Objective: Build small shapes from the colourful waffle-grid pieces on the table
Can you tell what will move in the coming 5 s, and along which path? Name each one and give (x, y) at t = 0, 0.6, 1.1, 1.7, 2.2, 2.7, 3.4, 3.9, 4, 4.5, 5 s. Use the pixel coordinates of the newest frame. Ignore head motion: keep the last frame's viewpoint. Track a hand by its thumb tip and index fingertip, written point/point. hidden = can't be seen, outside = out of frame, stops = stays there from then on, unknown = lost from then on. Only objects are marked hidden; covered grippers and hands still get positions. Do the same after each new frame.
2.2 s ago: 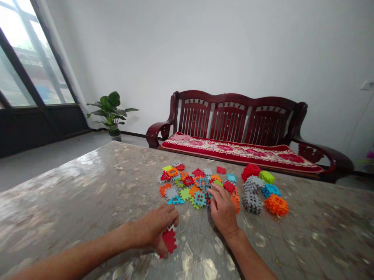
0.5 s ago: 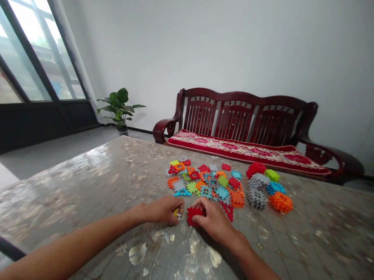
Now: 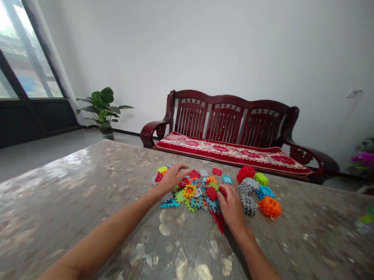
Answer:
left hand: (188, 172)/(188, 169) (172, 170)/(174, 171) (161, 170)/(163, 171) (164, 171)/(166, 171) (167, 172)/(169, 173) (167, 172)/(170, 172) (169, 174)/(172, 173) (165, 176)/(171, 173) (164, 176)/(171, 173) (161, 180)/(168, 179) (165, 171)/(164, 169)
right hand: (220, 192)/(218, 186) (215, 195)/(212, 190) (217, 195)/(212, 192) (214, 198)/(210, 194) (214, 198)/(211, 193) (216, 197)/(212, 193) (216, 196)/(212, 194) (208, 203)/(209, 192) (208, 205)/(208, 192) (217, 210)/(208, 194) (213, 201)/(210, 195)

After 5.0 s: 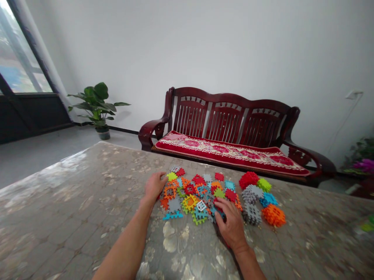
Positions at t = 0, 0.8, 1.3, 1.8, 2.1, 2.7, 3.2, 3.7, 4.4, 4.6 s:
lime green square waffle piece: (172, 177) (172, 171) (207, 201) (213, 208) (256, 188) (266, 183) stops
left hand: (166, 177)/(165, 175) (173, 170)/(171, 168) (205, 199)/(207, 188) (204, 195)/(203, 187) (159, 173)/(158, 170) (157, 180)/(158, 177) (157, 180)/(159, 179) stops
right hand: (217, 212)/(214, 205) (218, 211)/(215, 204) (209, 215)/(214, 197) (216, 215)/(215, 201) (254, 193)/(260, 184) (266, 185)/(270, 178) (264, 183)/(268, 177) (234, 203)/(230, 195) (224, 202)/(218, 195) (224, 197)/(219, 189)

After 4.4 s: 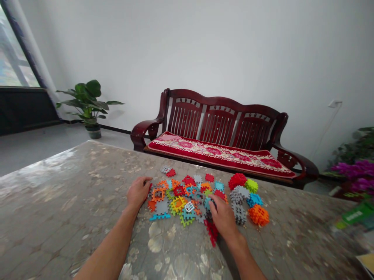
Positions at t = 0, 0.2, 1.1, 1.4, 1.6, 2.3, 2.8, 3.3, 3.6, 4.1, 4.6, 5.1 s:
blue waffle window piece: hidden hidden hidden hidden hidden (196, 197) (196, 197) (206, 193) (253, 186) (257, 196) stops
right hand: (212, 202)/(206, 195) (213, 198)/(208, 189) (197, 192)/(192, 184) (190, 194)/(189, 190) (192, 188)/(191, 188) (205, 197)/(200, 188) (200, 202)/(192, 190) (209, 199)/(205, 184) (252, 192)/(254, 179) (259, 201)/(258, 188) (261, 195)/(257, 188) (217, 198)/(212, 187)

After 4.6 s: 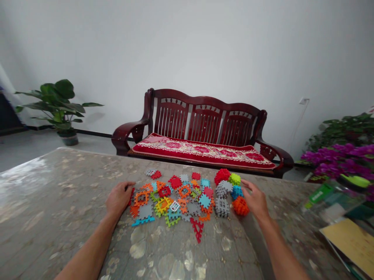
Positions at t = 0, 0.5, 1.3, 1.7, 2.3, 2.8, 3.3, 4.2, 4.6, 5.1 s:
yellow waffle frame piece: (164, 205) (164, 205) (164, 205) (164, 205) (150, 212) (164, 199) (158, 197) stops
small white window piece: (175, 206) (175, 206) (175, 206) (175, 206) hidden hidden (184, 203) (173, 202) stops
left hand: (130, 186)/(133, 185) (130, 186)/(134, 185) (130, 187)/(134, 185) (130, 187)/(134, 185) (135, 188)/(139, 185) (140, 187)/(141, 187) (139, 187)/(141, 187) (138, 187)/(140, 186) (139, 187)/(141, 187) (143, 188)/(142, 192)
right hand: (242, 187)/(239, 181) (202, 195)/(198, 185) (179, 213)/(171, 205) (195, 208)/(190, 197) (162, 227)/(154, 214) (180, 204)/(174, 197) (194, 198)/(194, 189) (191, 200)/(193, 192) (191, 203)/(187, 198) (178, 215)/(178, 204)

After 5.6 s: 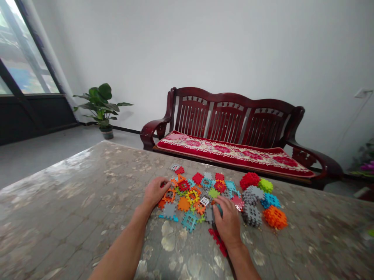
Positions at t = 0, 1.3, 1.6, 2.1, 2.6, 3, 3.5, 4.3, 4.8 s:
left hand: (170, 183)/(169, 185) (176, 188)/(176, 189) (162, 179)/(164, 180) stops
right hand: (216, 206)/(213, 201) (216, 206)/(211, 203) (218, 204)/(213, 200) (217, 194)/(215, 194) (198, 184)/(198, 177) (201, 182)/(200, 179) (220, 182)/(214, 176) (210, 193)/(209, 193) (209, 195)/(207, 187)

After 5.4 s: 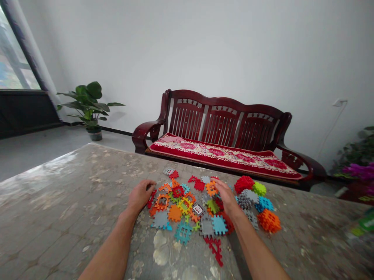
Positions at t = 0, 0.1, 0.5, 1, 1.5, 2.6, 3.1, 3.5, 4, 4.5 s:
orange waffle window piece: (212, 189) (213, 188) (211, 191) (211, 196) (213, 206) (215, 202) (278, 211) (273, 215) (270, 216) (268, 217)
right hand: (214, 182)/(210, 180) (215, 182)/(211, 180) (213, 186)/(209, 182) (214, 193)/(211, 186) (224, 197)/(218, 191) (220, 209)/(214, 194) (276, 216)/(285, 201) (274, 219)/(280, 204) unknown

